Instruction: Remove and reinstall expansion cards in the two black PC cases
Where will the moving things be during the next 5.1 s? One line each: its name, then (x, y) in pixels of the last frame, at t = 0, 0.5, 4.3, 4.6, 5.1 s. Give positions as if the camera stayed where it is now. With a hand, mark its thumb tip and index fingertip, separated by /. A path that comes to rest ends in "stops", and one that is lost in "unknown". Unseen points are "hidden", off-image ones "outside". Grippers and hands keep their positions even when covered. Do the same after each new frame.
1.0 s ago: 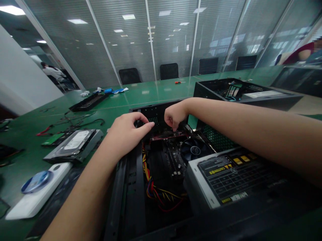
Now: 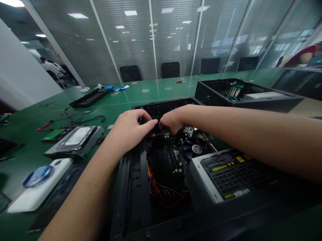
black PC case with black fan: (192, 168) (192, 168) (185, 164) (180, 160) (158, 115)
red expansion card: (168, 133) (167, 127) (174, 119) stops
left hand: (157, 121)/(152, 124) (158, 121)/(152, 124) (153, 118)/(150, 122) (150, 115)/(146, 119) (154, 119)/(150, 117)
right hand: (175, 134)/(163, 132) (172, 124)/(168, 121) unknown

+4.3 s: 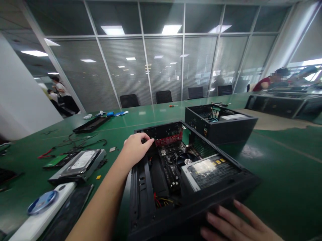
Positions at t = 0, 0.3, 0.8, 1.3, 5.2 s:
black PC case with black fan: (181, 177) (176, 174) (156, 135) (151, 121) (154, 122)
left hand: (153, 139)/(151, 142) (151, 137)/(148, 140) (154, 139)/(151, 138) (162, 149)/(159, 147) (188, 195)/(179, 192)

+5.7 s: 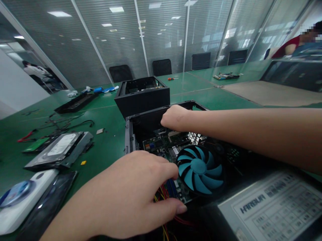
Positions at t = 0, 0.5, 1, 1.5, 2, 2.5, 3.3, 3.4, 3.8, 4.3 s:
dark blue expansion card: (170, 132) (169, 134) (168, 131) (166, 133) (163, 140) (166, 139) (165, 135) (164, 133) (165, 130) (167, 130)
left hand: (182, 204)/(170, 197) (183, 207)/(166, 197) (184, 210)/(169, 198) (183, 210)/(168, 197) (184, 208)/(170, 199) (182, 205)/(167, 196) (182, 207)/(167, 197) stops
right hand: (169, 124)/(169, 126) (168, 127)/(168, 129) (170, 124)/(169, 126) (168, 128)/(168, 127) (167, 128)/(161, 131) (177, 141)/(166, 134) (169, 136)/(164, 133) (168, 132)/(161, 130) (170, 126)/(164, 124) (173, 125)/(168, 125)

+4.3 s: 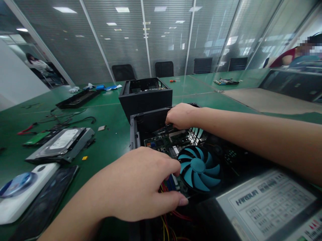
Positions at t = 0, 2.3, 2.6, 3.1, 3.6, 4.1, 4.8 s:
black PC case with blue fan: (208, 175) (208, 175) (208, 175) (208, 175) (211, 175) (237, 144) (221, 110)
left hand: (184, 200)/(169, 191) (185, 200)/(170, 187) (185, 200)/(172, 185) (178, 189)/(172, 187) (181, 171)/(179, 180) (211, 118)/(205, 130) (154, 103)/(147, 88)
right hand: (175, 125)/(169, 125) (177, 122)/(176, 121) (176, 123)/(176, 124) (191, 205)/(179, 194) outside (207, 202)/(196, 183) (202, 113)/(197, 108)

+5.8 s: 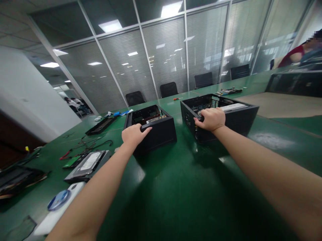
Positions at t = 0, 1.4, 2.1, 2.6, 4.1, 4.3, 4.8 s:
black PC case with black fan: (150, 128) (178, 181) (178, 185) (184, 187) stops
black PC case with blue fan: (218, 117) (206, 116) stops
left hand: (152, 128)/(141, 131) outside/(168, 217) (138, 157)/(139, 171) (150, 167)/(142, 172) (148, 163)/(142, 172) stops
right hand: (196, 118)/(203, 117) (198, 119)/(205, 118) (198, 119)/(205, 118) (197, 116)/(201, 111) (176, 145)/(173, 143) (176, 140)/(173, 142) (172, 140)/(171, 138)

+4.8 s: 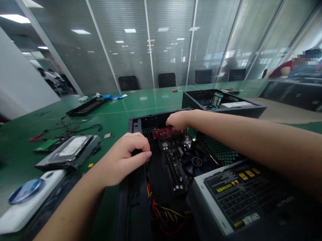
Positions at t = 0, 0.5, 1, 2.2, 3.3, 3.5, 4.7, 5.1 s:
red expansion card: (169, 133) (169, 132) (163, 130) (161, 133) (170, 132) stops
right hand: (174, 131)/(171, 129) (174, 128)/(171, 130) (167, 127)/(166, 126) (167, 128)/(164, 126) (176, 128)/(172, 126) stops

